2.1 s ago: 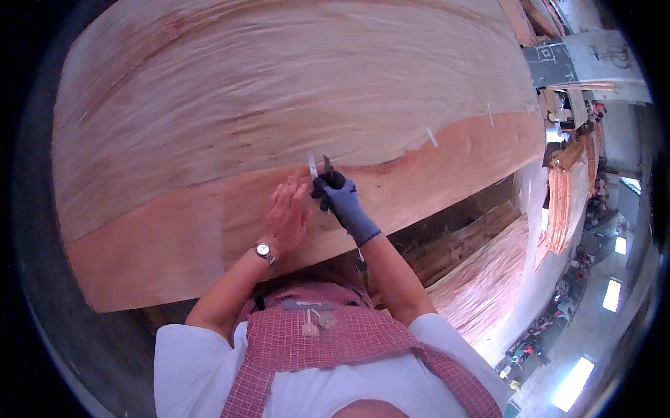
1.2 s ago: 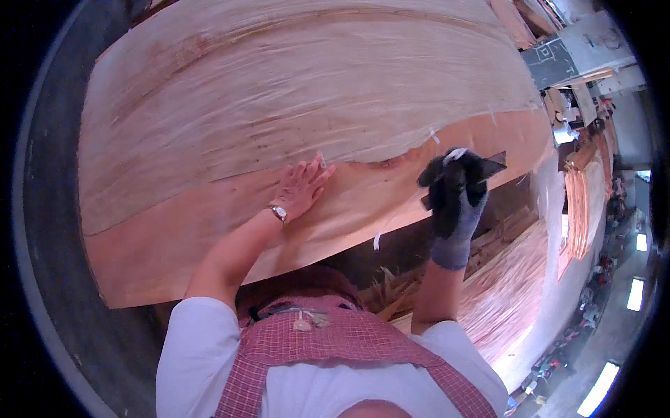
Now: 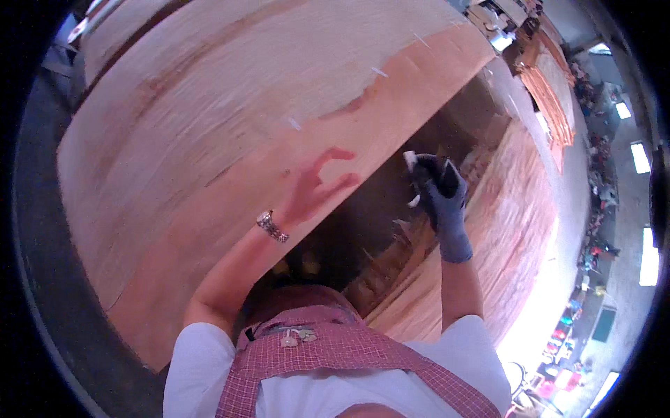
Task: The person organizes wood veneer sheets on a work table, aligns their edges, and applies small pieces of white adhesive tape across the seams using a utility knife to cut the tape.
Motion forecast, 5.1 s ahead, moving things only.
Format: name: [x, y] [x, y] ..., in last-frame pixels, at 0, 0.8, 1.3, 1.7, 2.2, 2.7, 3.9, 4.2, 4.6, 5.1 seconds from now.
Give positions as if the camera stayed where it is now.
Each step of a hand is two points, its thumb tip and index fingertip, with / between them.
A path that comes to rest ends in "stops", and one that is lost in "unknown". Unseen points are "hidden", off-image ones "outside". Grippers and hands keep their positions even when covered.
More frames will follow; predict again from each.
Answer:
utility knife blade: [442, 178] [249, 241] [258, 248] [262, 222] [290, 113] [298, 174] [169, 278] [160, 255] [122, 290] [124, 308]
long white tape strip: [412, 170] [183, 198] [221, 218] [229, 219] [266, 120] [274, 178] [156, 276] [160, 263] [118, 293] [124, 314]
left hand: [352, 183]/[348, 156] [146, 145]/[137, 137] [198, 183]/[192, 178] [211, 221]/[204, 199] [214, 211]/[209, 188] [256, 187]/[254, 163] [157, 286]/[148, 273] [159, 283]/[150, 270] [132, 313]/[124, 306] [123, 317]/[115, 305]
right hand: [423, 171]/[422, 159] [234, 247]/[234, 246] [247, 252]/[248, 254] [253, 233]/[255, 236] [273, 116]/[273, 121] [285, 175]/[286, 180] [161, 279]/[167, 280] [162, 267]/[167, 267] [118, 295]/[123, 294] [119, 313]/[123, 311]

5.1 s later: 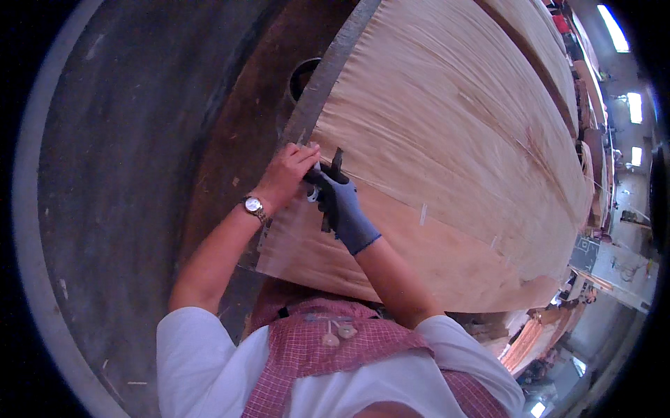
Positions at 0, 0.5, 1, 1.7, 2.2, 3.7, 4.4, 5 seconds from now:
utility knife blade: [333, 180] [356, 168] [402, 185] [392, 222] [383, 218] [526, 324] [550, 296] [549, 282]
long white tape strip: [315, 178] [339, 175] [385, 183] [377, 198] [367, 203] [532, 318] [549, 290] [551, 281]
left hand: [301, 171]/[320, 153] [304, 171]/[322, 153] [388, 180]/[385, 171] [386, 166]/[389, 155] [356, 196]/[369, 179] [540, 315]/[540, 313] [550, 285]/[550, 283] [549, 285]/[553, 280]
right hand: [316, 170]/[313, 167] [343, 177]/[345, 181] [389, 178]/[379, 170] [381, 217]/[374, 214] [371, 214]/[365, 214] [524, 323]/[523, 321] [549, 297]/[546, 297] [550, 282]/[548, 283]

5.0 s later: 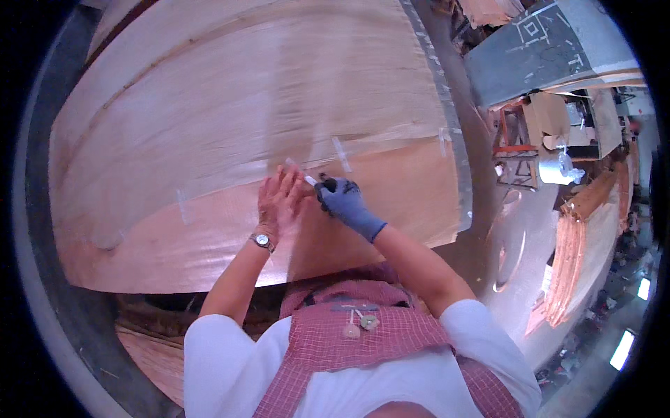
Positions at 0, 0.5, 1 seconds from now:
utility knife blade: [327, 183] [422, 136] [472, 195]
long white tape strip: [311, 181] [403, 138] [462, 173]
left hand: [306, 197]/[303, 174] [380, 163]/[381, 138] [397, 171]/[406, 150]
right hand: [322, 183]/[323, 188] [413, 135]/[411, 147] [465, 184]/[464, 195]

